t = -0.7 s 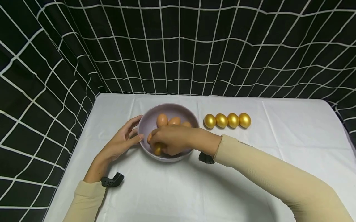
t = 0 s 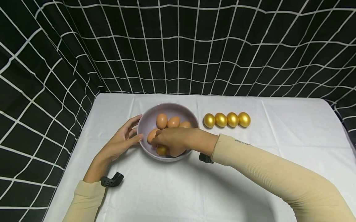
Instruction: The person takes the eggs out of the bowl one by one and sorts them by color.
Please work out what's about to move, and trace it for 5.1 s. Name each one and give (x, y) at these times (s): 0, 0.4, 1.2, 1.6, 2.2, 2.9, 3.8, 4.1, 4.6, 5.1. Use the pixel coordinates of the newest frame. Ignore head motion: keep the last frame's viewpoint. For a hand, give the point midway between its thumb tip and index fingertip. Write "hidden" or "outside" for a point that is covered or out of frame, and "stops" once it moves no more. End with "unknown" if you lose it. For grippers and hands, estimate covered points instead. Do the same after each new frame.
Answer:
golden egg: (162, 150) (161, 145) (180, 121) (189, 119) (201, 115) (221, 110) (244, 106) (255, 108) (260, 114) (259, 117)
right hand: (172, 147) (170, 144) (188, 119) (196, 117) (209, 114) (226, 108) (246, 103) (256, 105) (261, 111) (260, 113)

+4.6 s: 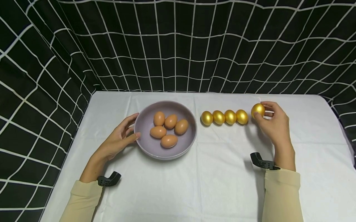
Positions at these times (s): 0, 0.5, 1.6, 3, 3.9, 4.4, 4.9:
right hand: (259, 108) (258, 111) (252, 114) (207, 108) (183, 127) (183, 130) (183, 132)

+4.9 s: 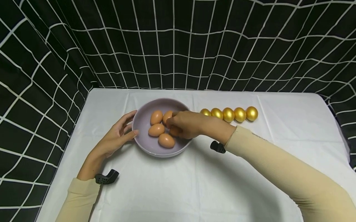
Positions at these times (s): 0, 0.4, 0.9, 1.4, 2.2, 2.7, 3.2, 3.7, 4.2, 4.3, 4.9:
brown egg: (175, 130) (176, 129) (179, 124) (191, 117) (207, 118) (209, 124) (209, 131) (208, 136) (207, 138) stops
right hand: (181, 130) (182, 128) (187, 124) (197, 117) (212, 116) (213, 121) (213, 126) (212, 132) (212, 134) (212, 133) (211, 123)

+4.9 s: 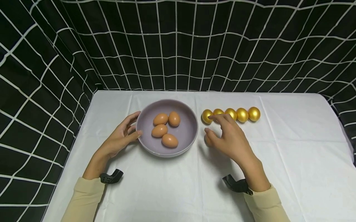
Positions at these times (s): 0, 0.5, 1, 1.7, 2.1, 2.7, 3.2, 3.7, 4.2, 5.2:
brown egg: (170, 141) (170, 141) (170, 141) (168, 141) (166, 141) (166, 142) (167, 142) (171, 132) (183, 126) (207, 122)
right hand: (213, 123) (194, 120) (180, 127) (173, 137) (173, 138) (173, 140) (174, 140) (179, 131) (191, 125) (214, 120)

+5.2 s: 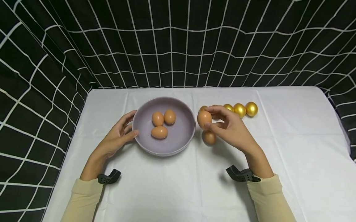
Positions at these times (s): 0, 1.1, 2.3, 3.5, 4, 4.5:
brown egg: (204, 120) (221, 130) (219, 134) hidden hidden hidden
right hand: (211, 117) (225, 125) (223, 125) (185, 115) (176, 114) (174, 117)

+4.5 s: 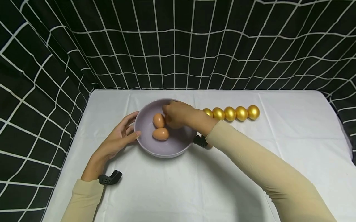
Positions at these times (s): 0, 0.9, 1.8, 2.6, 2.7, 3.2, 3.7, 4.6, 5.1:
brown egg: (169, 120) (166, 120) (176, 113) (206, 117) (209, 119) (227, 123) (233, 129) (233, 134) (233, 135)
right hand: (176, 118) (175, 120) (182, 113) (211, 116) (214, 117) (230, 121) (234, 126) (233, 130) (233, 131)

